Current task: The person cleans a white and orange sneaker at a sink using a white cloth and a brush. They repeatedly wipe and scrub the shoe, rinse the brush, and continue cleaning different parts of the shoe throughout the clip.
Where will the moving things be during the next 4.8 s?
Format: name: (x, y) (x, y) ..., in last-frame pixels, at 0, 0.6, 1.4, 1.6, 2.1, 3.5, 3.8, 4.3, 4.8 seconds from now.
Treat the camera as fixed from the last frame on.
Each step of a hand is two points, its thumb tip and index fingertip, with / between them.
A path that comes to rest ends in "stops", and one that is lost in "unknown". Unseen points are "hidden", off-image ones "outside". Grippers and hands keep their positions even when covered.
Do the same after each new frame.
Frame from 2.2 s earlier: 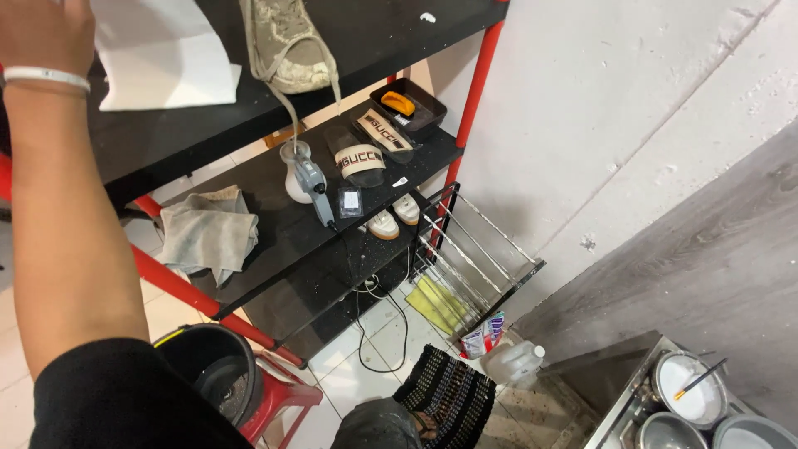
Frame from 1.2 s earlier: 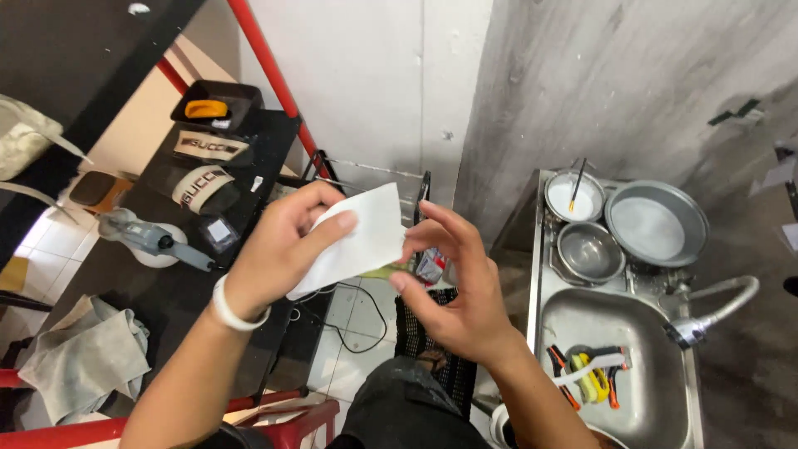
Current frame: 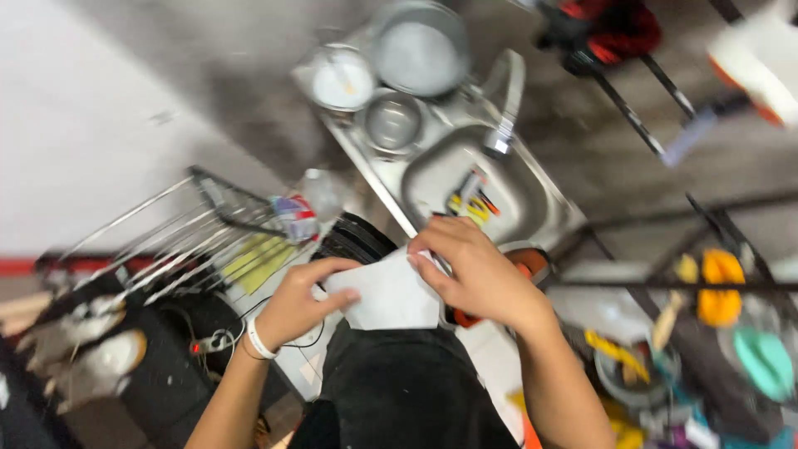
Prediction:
white and orange sneaker: (514, 274) (514, 274) (514, 274) (514, 274) (514, 274) (499, 281) (439, 234) (410, 212) (425, 216)
wooden-handled paintbrush: (671, 309) (671, 309) (671, 309) (671, 309) (671, 309) (551, 301) (456, 180) (404, 126) (458, 219)
white paper towel: (389, 294) (518, 293) (541, 265) (533, 268) (521, 268) (527, 261) (450, 206) (417, 182) (442, 187)
left hand: (360, 289)/(363, 266) (515, 255)/(514, 250) (534, 227)/(547, 210) (524, 233)/(532, 221) (511, 240)/(513, 239) (472, 314)/(478, 271) (425, 277)/(423, 233) (403, 252)/(394, 210) (412, 256)/(405, 215)
right hand: (414, 260)/(414, 261) (553, 310)/(551, 304) (572, 289)/(566, 290) (565, 291)/(560, 292) (546, 289)/(530, 290) (579, 315)/(568, 309) (463, 180)/(459, 171) (395, 116)/(396, 116) (465, 237)/(460, 231)

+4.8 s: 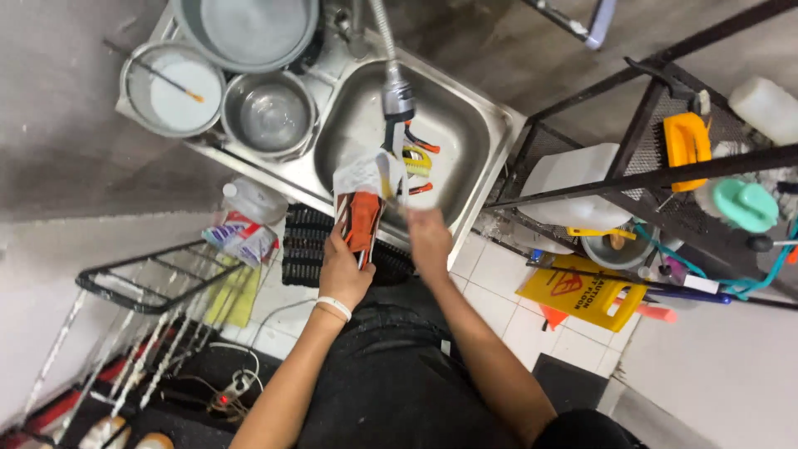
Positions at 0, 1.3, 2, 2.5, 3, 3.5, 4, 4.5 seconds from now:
white and orange sneaker: (360, 218) (352, 219) (335, 212) (333, 225) (334, 226) (337, 227) (341, 222) (342, 228)
wooden-handled paintbrush: (397, 197) (398, 155) (418, 198) (270, 121) (396, 220) (382, 186) (438, 200) (427, 193)
white paper towel: (363, 177) (354, 173) (334, 174) (338, 194) (360, 189) (367, 197) (376, 195) (380, 207)
left hand: (368, 268)/(339, 227) (358, 263)/(320, 227) (337, 270)/(310, 226) (317, 271)/(313, 223) (303, 263)/(316, 225) (307, 253)/(320, 221) (308, 263)/(322, 221) (304, 265)/(323, 221)
right hand: (412, 220)/(404, 217) (411, 162)/(403, 163) (413, 191)/(409, 189) (262, 123)/(267, 118) (376, 221)/(374, 223) (384, 187)/(382, 189) (436, 201)/(433, 204) (430, 186)/(425, 186)

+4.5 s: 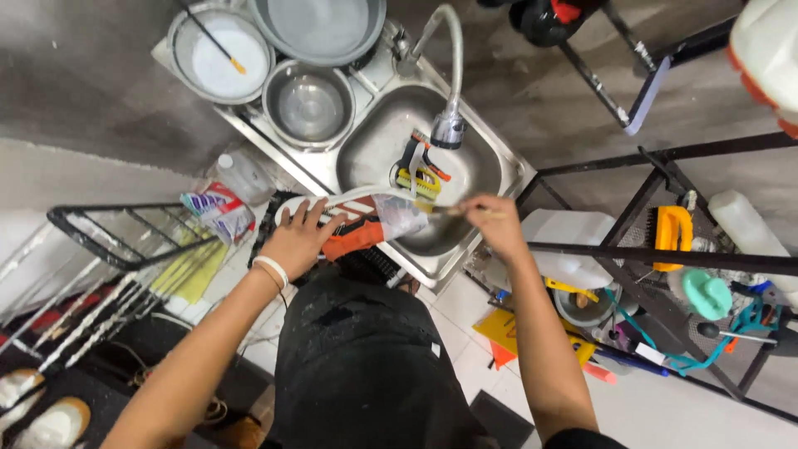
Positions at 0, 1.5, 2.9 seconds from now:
white and orange sneaker: (353, 224) (392, 226) (502, 270)
wooden-handled paintbrush: (451, 211) (458, 253) (678, 276)
white paper towel: (399, 213) (424, 223) (520, 246)
left hand: (310, 252)/(342, 213) (327, 249)/(356, 203) (462, 305)/(448, 262)
right hand: (460, 206)/(456, 204) (445, 254)/(442, 251) (631, 276)/(657, 267)

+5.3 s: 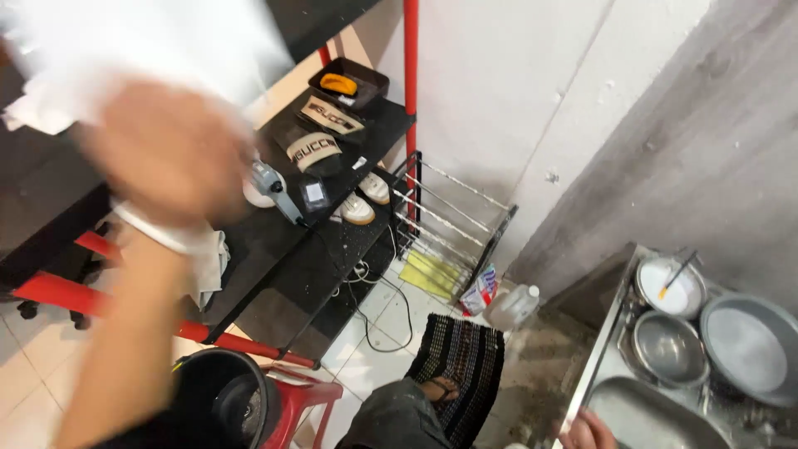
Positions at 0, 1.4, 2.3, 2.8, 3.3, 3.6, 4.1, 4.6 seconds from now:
white paper towel: (168, 56) outside outside outside outside outside outside outside
left hand: (233, 143)/(232, 126) outside/(621, 415) outside outside outside outside outside outside
right hand: (580, 410)/(564, 391) outside outside outside outside outside outside outside

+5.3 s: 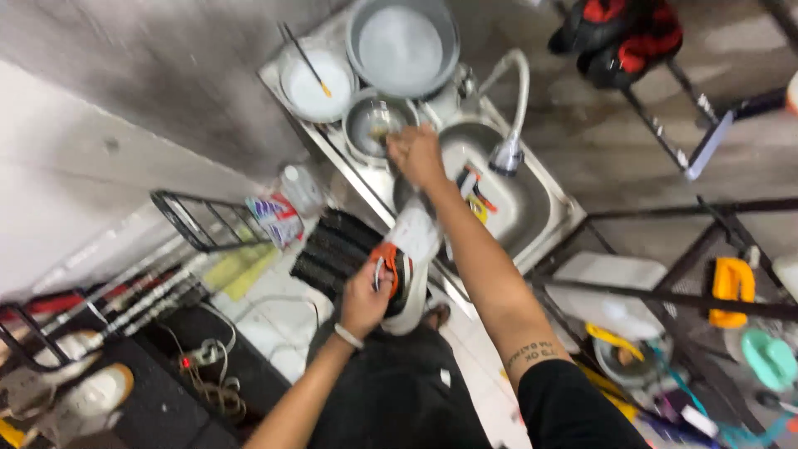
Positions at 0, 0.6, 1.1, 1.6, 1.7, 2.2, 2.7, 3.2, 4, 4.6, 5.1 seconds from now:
white and orange sneaker: (407, 262) (411, 257) (415, 258) (410, 254) (405, 255) (383, 238) (379, 234) (388, 234) (371, 239) (373, 241) (375, 246)
wooden-handled paintbrush: (390, 137) (465, 262) (467, 255) (420, 251) (420, 281) (421, 173) (414, 212) (400, 240) (381, 148) (395, 217) (399, 207)
white paper towel: (454, 223) (423, 201) (423, 199) (418, 198) (417, 199) (407, 195) (414, 187) (423, 191) (418, 200) hidden hidden
white paper towel: (415, 233) (417, 232) (417, 231) (408, 226) (407, 228) (385, 222) (382, 216) (394, 217) (388, 220) (396, 228) (402, 232)
left hand: (387, 278)/(382, 278) (395, 276)/(389, 281) (399, 276)/(393, 280) (393, 275)/(388, 275) (389, 276)/(386, 275) (383, 268)/(382, 271) (380, 266)/(380, 271) (387, 272)/(388, 272) (370, 263)/(370, 261) (371, 266)/(369, 267) (375, 270)/(374, 268)
right hand: (393, 143)/(391, 137) (468, 271)/(463, 266) (467, 265)/(465, 255) (426, 262)/(424, 258) (427, 279)/(423, 279) (414, 173)/(413, 170) (409, 228)/(411, 226) (389, 260)/(392, 253) (369, 151)/(368, 147) (397, 210)/(389, 209) (394, 212)/(390, 209)

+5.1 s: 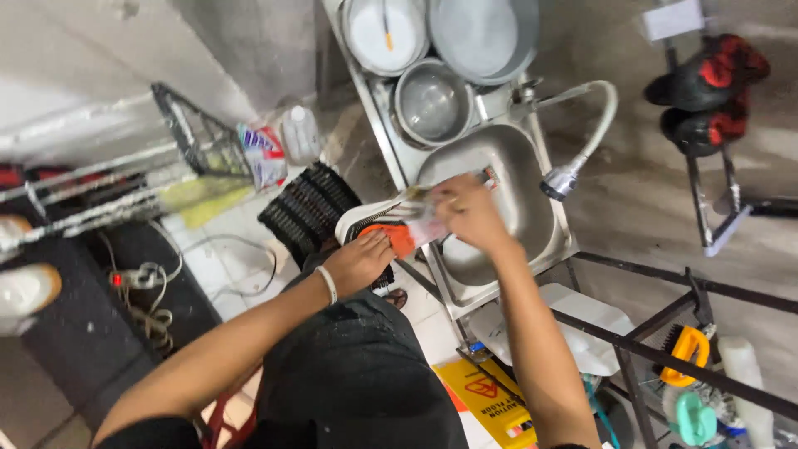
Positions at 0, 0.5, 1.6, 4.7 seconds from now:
white and orange sneaker: (390, 228) (396, 226) (490, 301) hidden
wooden-handled paintbrush: (433, 198) (461, 201) (664, 411) hidden
white paper towel: (424, 223) (425, 222) (496, 297) hidden
left hand: (390, 254)/(390, 252) (389, 254)/(391, 248) (465, 333)/(462, 323) unknown
right hand: (435, 204)/(431, 199) (451, 203)/(452, 201) (646, 427)/(657, 419) unknown

